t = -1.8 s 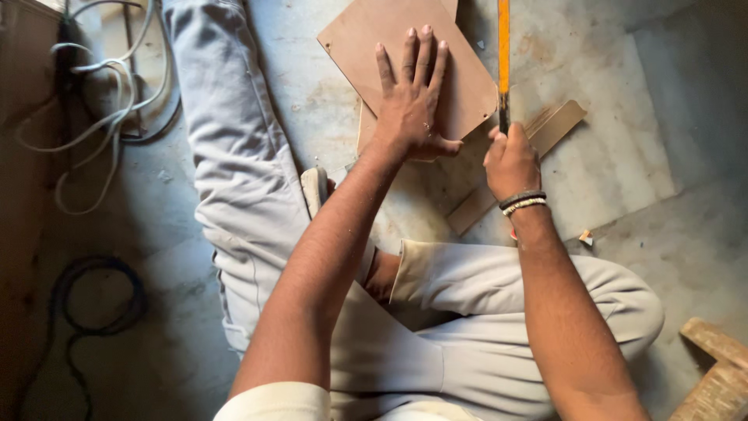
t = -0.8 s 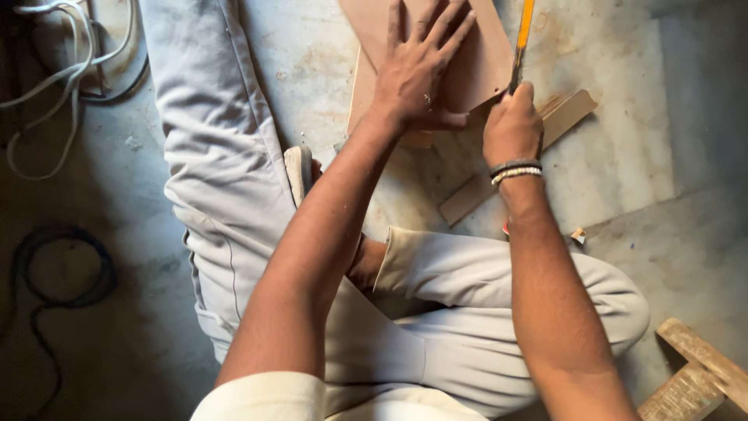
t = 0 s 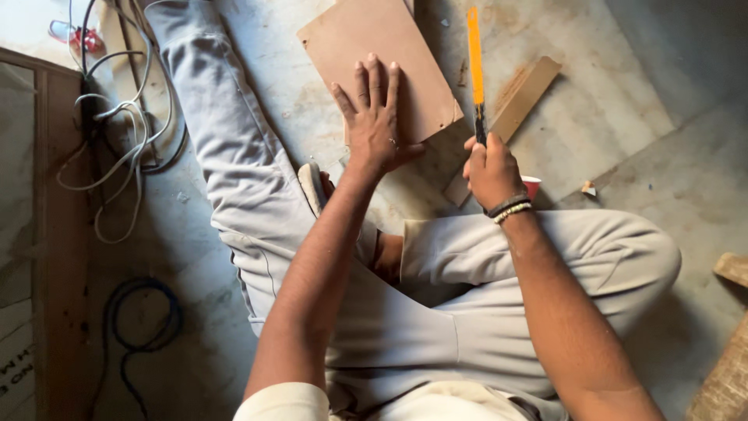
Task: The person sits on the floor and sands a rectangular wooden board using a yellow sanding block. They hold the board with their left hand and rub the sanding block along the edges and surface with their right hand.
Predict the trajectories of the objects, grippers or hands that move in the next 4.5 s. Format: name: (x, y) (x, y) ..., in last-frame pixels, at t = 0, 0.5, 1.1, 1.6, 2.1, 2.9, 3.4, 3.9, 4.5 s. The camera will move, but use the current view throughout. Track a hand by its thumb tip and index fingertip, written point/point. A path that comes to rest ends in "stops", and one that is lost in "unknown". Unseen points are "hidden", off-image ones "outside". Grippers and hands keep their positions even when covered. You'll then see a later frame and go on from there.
thin rectangular plywood board: (380, 70) (369, 65) (347, 64) (358, 71) (344, 72) (375, 73) (368, 69) (365, 74) (375, 80)
yellow saw blade with black grip: (477, 89) (452, 64) (476, 146) (458, 59) (432, 30) (476, 74) (460, 63) (464, 88) (471, 101)
left hand: (424, 152)/(396, 66) (431, 131)/(394, 62) (431, 88)/(376, 42) (433, 104)/(378, 43) (427, 106)/(371, 38) (432, 154)/(407, 58) (432, 140)/(392, 45) (437, 127)/(385, 42) (429, 153)/(407, 67)
right hand: (477, 145)/(469, 148) (455, 113)/(459, 121) (486, 192)/(484, 192) (470, 112)/(470, 107) (441, 80)/(450, 63) (481, 129)/(480, 127) (467, 120)/(471, 113) (471, 138)/(477, 136) (479, 154)/(477, 150)

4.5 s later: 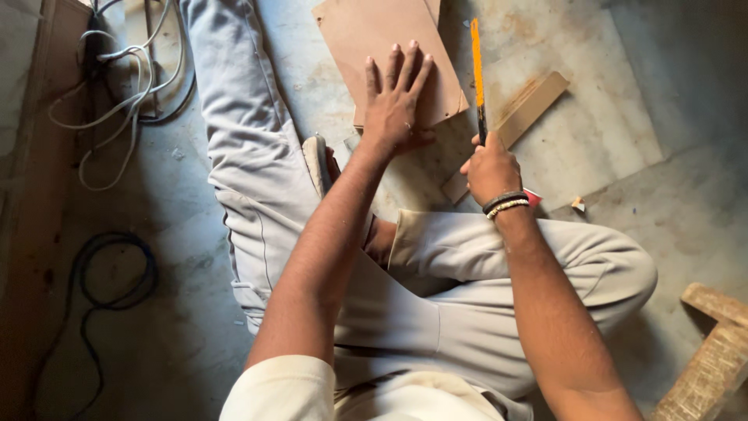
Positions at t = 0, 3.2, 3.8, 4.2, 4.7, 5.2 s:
yellow saw blade with black grip: (479, 96) (472, 63) (476, 79) (465, 44) (463, 35) (461, 37)
left hand: (431, 141)/(424, 54) (433, 103)/(421, 41) (434, 104)/(424, 37) (436, 118)/(426, 34) stops
right hand: (479, 147)/(478, 144) (474, 99)/(467, 125) (479, 117)/(470, 144) (473, 73)/(471, 103) (474, 61)/(470, 93) (475, 67)/(472, 99)

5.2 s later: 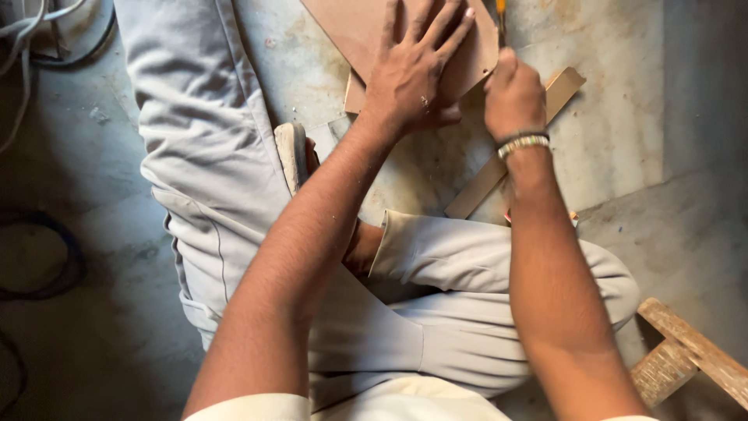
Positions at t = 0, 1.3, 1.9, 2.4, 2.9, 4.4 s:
thin rectangular plywood board: (403, 30) (388, 13) (385, 13) (389, 17) (389, 21) (397, 11)
yellow saw blade with black grip: (500, 9) (501, 57) (500, 81) (503, 53) (500, 14) (493, 29)
right hand: (510, 55)/(494, 91) (499, 110)/(482, 135) (502, 133)/(483, 160) (503, 104)/(484, 134) (506, 67)/(487, 106) (501, 84)/(484, 115)

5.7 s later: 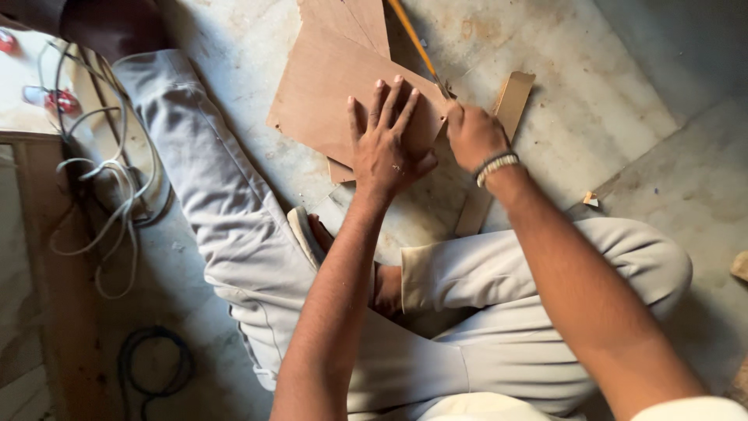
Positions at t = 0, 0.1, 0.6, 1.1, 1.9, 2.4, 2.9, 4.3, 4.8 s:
yellow saw blade with black grip: (429, 64) (448, 87) (427, 58) (415, 51) (463, 112) (445, 83) (433, 65) (464, 113) (447, 84)
left hand: (429, 158)/(413, 86) (431, 157)/(406, 83) (430, 152)/(401, 82) (431, 152)/(403, 79) (435, 148)/(406, 75) stops
right hand: (453, 100)/(458, 124) (469, 135)/(470, 161) (453, 100)/(456, 125) (446, 85)/(449, 107) (484, 148)/(481, 175) (467, 129)/(470, 156) (454, 100)/(457, 123) (485, 148)/(484, 174) (467, 124)/(470, 147)

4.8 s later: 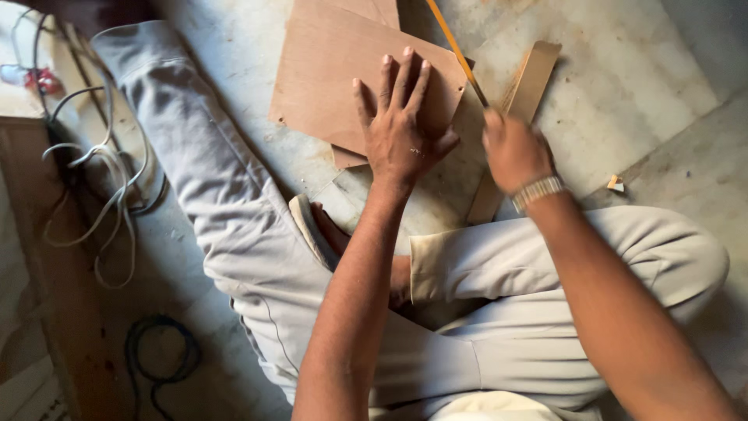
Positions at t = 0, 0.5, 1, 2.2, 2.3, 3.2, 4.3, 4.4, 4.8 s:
thin rectangular plywood board: (369, 84) (378, 96) (381, 92) (383, 93) (384, 94) (377, 99) (389, 115) (389, 115) (433, 150)
yellow saw blade with black grip: (467, 72) (447, 47) (446, 39) (447, 45) (453, 53) (475, 80) (528, 85) (509, 87) (554, 73)
left hand: (450, 141)/(425, 64) (452, 147)/(431, 74) (454, 142)/(435, 68) (457, 139)/(435, 71) (457, 139)/(435, 71) (459, 131)/(428, 69) (435, 118)/(373, 71) (368, 94)/(290, 72) (374, 157)/(324, 145)
right hand: (488, 117)/(490, 141) (472, 89)/(476, 108) (474, 80)/(476, 98) (481, 82)/(481, 98) (482, 92)/(484, 110) (504, 125)/(502, 146) (526, 118)/(496, 127) (504, 129)/(482, 130) (527, 141)/(512, 119)

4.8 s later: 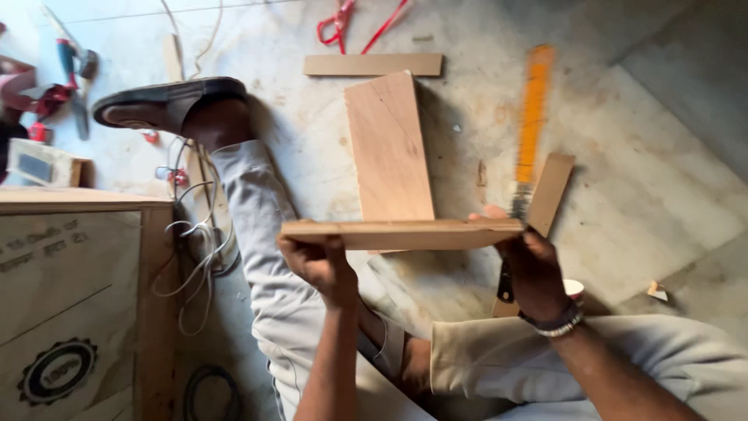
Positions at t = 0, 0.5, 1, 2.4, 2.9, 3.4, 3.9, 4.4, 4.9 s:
thin rectangular plywood board: (400, 234) (409, 222) (412, 221) (416, 219) (364, 227) (328, 225) (297, 185) (325, 189) (347, 244)
yellow saw blade with black grip: (526, 173) (519, 158) (518, 161) (507, 166) (455, 185) (438, 172) (467, 158) (464, 158) (483, 136)
thick wooden block: (389, 158) (389, 158) (389, 158) (389, 158) (389, 158) (389, 158) (389, 158) (389, 158) (393, 141)
left hand: (334, 236)/(306, 223) (341, 209)/(331, 207) (346, 209)/(335, 202) (356, 192)/(337, 179) (454, 271)/(380, 199) (378, 258)/(359, 196) (285, 187)/(286, 157) (332, 98)/(342, 104) (446, 219)/(448, 194)
right hand: (502, 233)/(492, 211) (501, 216)/(490, 212) (505, 215)/(495, 216) (504, 212)/(492, 211) (459, 245)/(439, 233) (445, 228)/(426, 218) (464, 207)/(450, 200) (463, 205)/(450, 200) (469, 188)/(468, 187)

